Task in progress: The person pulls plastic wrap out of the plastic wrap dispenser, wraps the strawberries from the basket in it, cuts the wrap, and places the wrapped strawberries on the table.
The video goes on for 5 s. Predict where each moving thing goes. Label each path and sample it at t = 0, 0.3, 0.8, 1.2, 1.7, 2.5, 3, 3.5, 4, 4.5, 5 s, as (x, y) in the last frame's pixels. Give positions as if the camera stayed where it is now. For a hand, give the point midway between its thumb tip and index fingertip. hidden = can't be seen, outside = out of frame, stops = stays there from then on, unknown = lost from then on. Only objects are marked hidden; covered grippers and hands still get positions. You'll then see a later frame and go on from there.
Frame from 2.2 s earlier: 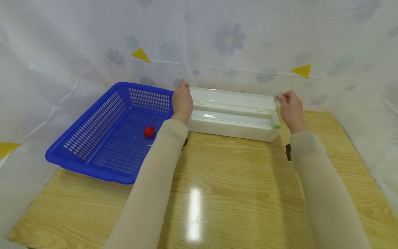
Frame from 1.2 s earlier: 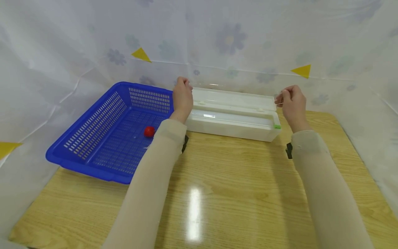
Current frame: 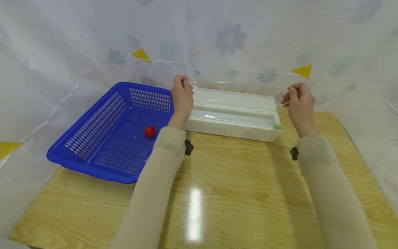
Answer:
clear plastic wrap sheet: (236, 100) (236, 101) (237, 101) (237, 102) (237, 108) (239, 124) (236, 135) (231, 148) stops
left hand: (189, 79) (188, 79) (188, 78) (187, 79) (183, 86) (183, 108) (188, 140) (195, 162) (194, 166) stops
right hand: (291, 87) (294, 88) (300, 89) (303, 90) (306, 101) (310, 135) (300, 155) (274, 174) (267, 178) stops

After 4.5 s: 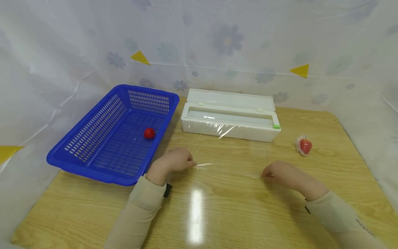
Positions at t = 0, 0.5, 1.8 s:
left hand: (193, 167) (193, 166) (155, 117)

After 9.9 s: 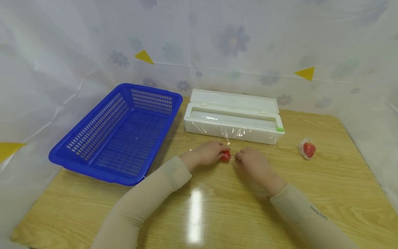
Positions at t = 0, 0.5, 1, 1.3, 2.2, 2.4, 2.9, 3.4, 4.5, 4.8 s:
red strawberry: (225, 156) (224, 156) (223, 154) (223, 153) (225, 153) (224, 154) (223, 154) (223, 153) (223, 149) (223, 148)
left hand: (230, 152) (230, 152) (229, 151) (229, 150) (228, 148) (227, 148) (218, 143) (217, 153) (217, 150) (217, 149)
right hand: (239, 162) (239, 159) (232, 159) (232, 159) (227, 154) (225, 154) (226, 157) (226, 156) (225, 147) (228, 146)

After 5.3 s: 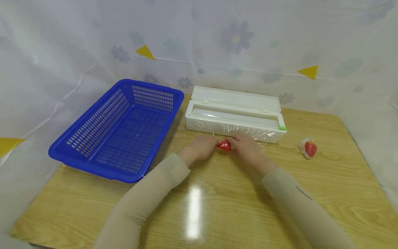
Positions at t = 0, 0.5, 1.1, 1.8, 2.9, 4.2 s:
red strawberry: (225, 145) (225, 143) (226, 139) (226, 138) (228, 134) (229, 132)
left hand: (219, 147) (219, 145) (218, 135) (218, 137) (221, 131) (218, 130)

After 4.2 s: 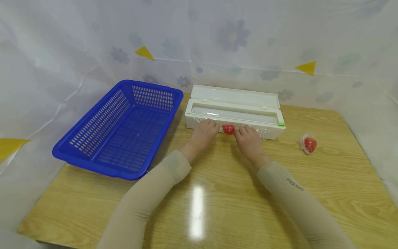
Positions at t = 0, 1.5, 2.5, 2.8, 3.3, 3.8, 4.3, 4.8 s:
clear plastic wrap sheet: (234, 125) (233, 126) (233, 126) (234, 128) (235, 128) (235, 129) (236, 130) (249, 135)
left hand: (217, 128) (217, 132) (218, 133) (217, 133) (217, 132) (217, 132) (219, 131) (265, 122)
right hand: (238, 132) (238, 136) (238, 135) (259, 128) (271, 128) (274, 131) stops

